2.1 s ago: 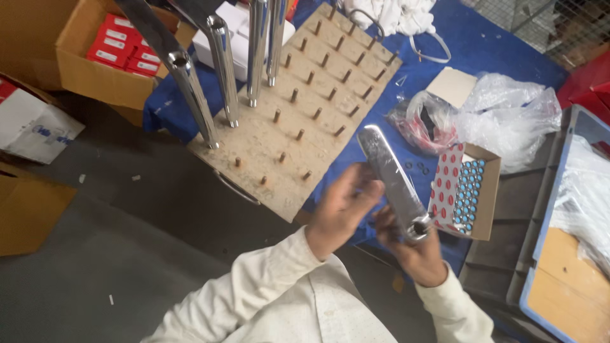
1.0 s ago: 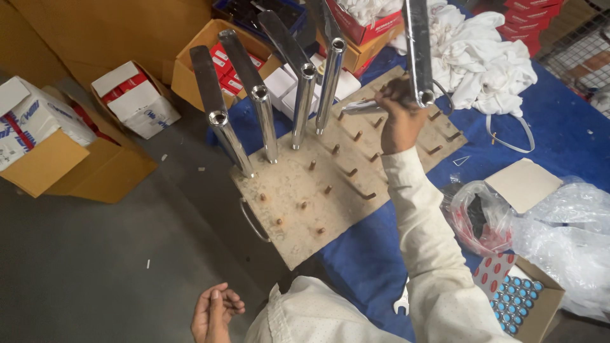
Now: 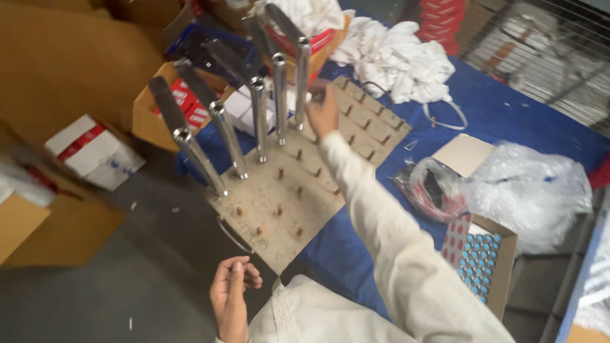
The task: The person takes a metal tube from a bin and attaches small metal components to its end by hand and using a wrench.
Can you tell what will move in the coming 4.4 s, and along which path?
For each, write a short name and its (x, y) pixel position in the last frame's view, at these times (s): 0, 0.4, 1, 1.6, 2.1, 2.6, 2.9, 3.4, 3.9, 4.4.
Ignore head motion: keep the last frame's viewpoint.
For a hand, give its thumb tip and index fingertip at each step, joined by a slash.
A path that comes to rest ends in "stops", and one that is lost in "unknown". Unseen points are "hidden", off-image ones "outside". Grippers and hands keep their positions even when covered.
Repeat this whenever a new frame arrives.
chrome L-shaped faucet tube: (302, 65) (331, 73) stops
left hand: (238, 264)/(248, 260) (328, 269)/(333, 270) (413, 340)/outside outside outside outside outside outside outside outside
right hand: (305, 101)/(313, 84) (428, 275)/(426, 268) outside outside outside outside outside outside outside outside

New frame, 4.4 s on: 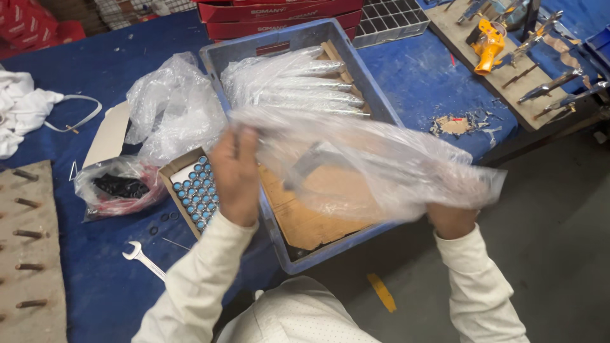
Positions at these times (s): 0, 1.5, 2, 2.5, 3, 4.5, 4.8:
chrome L-shaped faucet tube: (357, 164) (170, 250) outside outside outside outside outside
clear bubble wrap sleeve: (362, 167) (339, 218) stops
red and black T-handle hex key: (179, 245) (179, 245) (179, 245) (180, 269) (195, 294) hidden (163, 339)
left hand: (252, 132)/(265, 131) (83, 167)/(109, 140) (138, 316)/(160, 308) outside/(170, 338) (164, 340)/(185, 332) (161, 337)/(178, 340) (162, 334)/(178, 342)
right hand: (418, 170)/(429, 158) (217, 283)/(211, 301) outside (183, 283)/(177, 272) (192, 312)/(191, 306) outside/(159, 340) (161, 341)/(161, 335)

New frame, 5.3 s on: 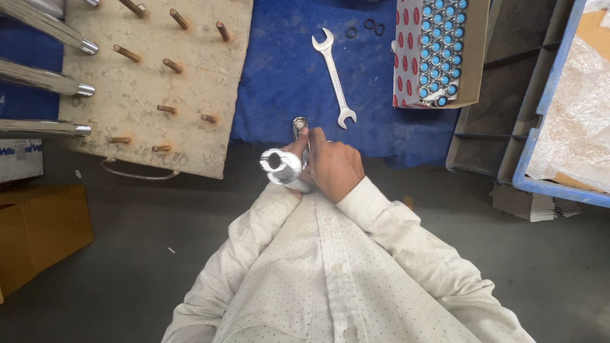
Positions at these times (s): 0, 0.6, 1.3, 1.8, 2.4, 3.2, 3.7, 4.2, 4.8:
chrome L-shaped faucet tube: (289, 171) (276, 175) (282, 175) (273, 178) (264, 181) (269, 176) (268, 179) (273, 174) (268, 174)
right hand: (309, 149)/(317, 141) (320, 139)/(315, 129) (312, 144)/(315, 134) (320, 140)/(315, 129) (321, 142)/(314, 129) (316, 140)/(316, 128) (321, 144)/(317, 129) (312, 145)/(313, 139) (320, 140)/(314, 130)

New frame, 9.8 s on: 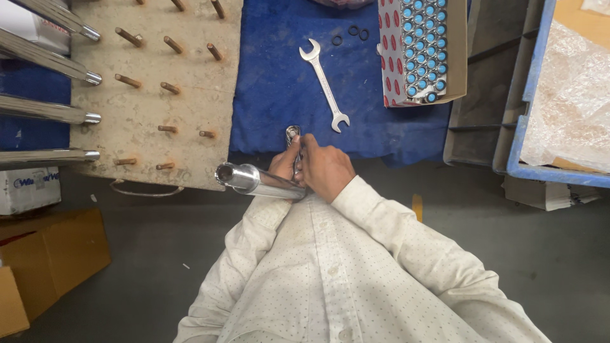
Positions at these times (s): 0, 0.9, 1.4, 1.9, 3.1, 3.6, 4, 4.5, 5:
chrome L-shaped faucet tube: (266, 184) (261, 188) (258, 187) (271, 185) (345, 205) (372, 226) (430, 196) (440, 188) (446, 170)
red and black T-handle hex key: hidden (313, 143) hidden hidden (361, 89) stops
left hand: (294, 137)/(304, 154) (292, 138)/(302, 154) (291, 138)/(307, 153) (292, 138)/(305, 149) (305, 160)/(308, 164) (368, 176)/(355, 181) (417, 223)/(412, 199) (311, 228)/(313, 223) (351, 209)/(353, 205)
right hand: (303, 152)/(306, 145) (309, 147)/(303, 140) (303, 150)/(301, 139) (301, 156)/(302, 145) (402, 245)/(412, 188) (420, 230)/(470, 221) (410, 202)/(413, 209) (412, 177)/(409, 186) (421, 171)/(427, 181)

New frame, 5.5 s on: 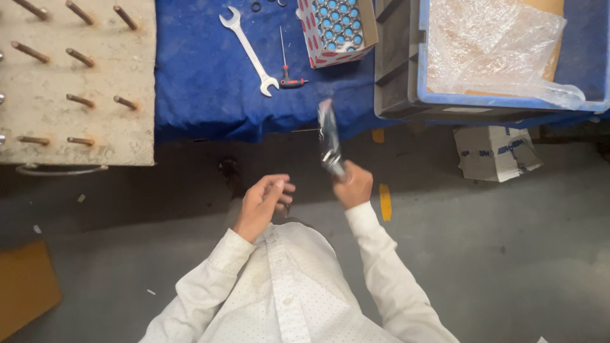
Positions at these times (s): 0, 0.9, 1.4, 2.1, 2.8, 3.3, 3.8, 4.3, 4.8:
chrome L-shaped faucet tube: (332, 152) (203, 220) (191, 112) (203, 146) (224, 151) (175, 148) (176, 151) (173, 148) (165, 152)
red and black T-handle hex key: (286, 70) (286, 70) (285, 80) (309, 88) (280, 105) (260, 116) (255, 90) (254, 117) (255, 118)
left hand: (279, 182)/(286, 177) (96, 131)/(108, 142) (189, 124)/(205, 127) (204, 127)/(223, 127) (208, 130)/(221, 129) (198, 124)/(216, 131) (193, 123)/(212, 130) (194, 122)/(215, 129) (200, 122)/(219, 128)
right hand: (335, 171)/(342, 172) (176, 228)/(188, 195) (226, 108)/(218, 88) (263, 92)/(265, 79) (212, 131)/(218, 129) (212, 118)/(209, 107) (195, 90)/(194, 78) (205, 117)/(204, 111) (205, 117)/(209, 113)

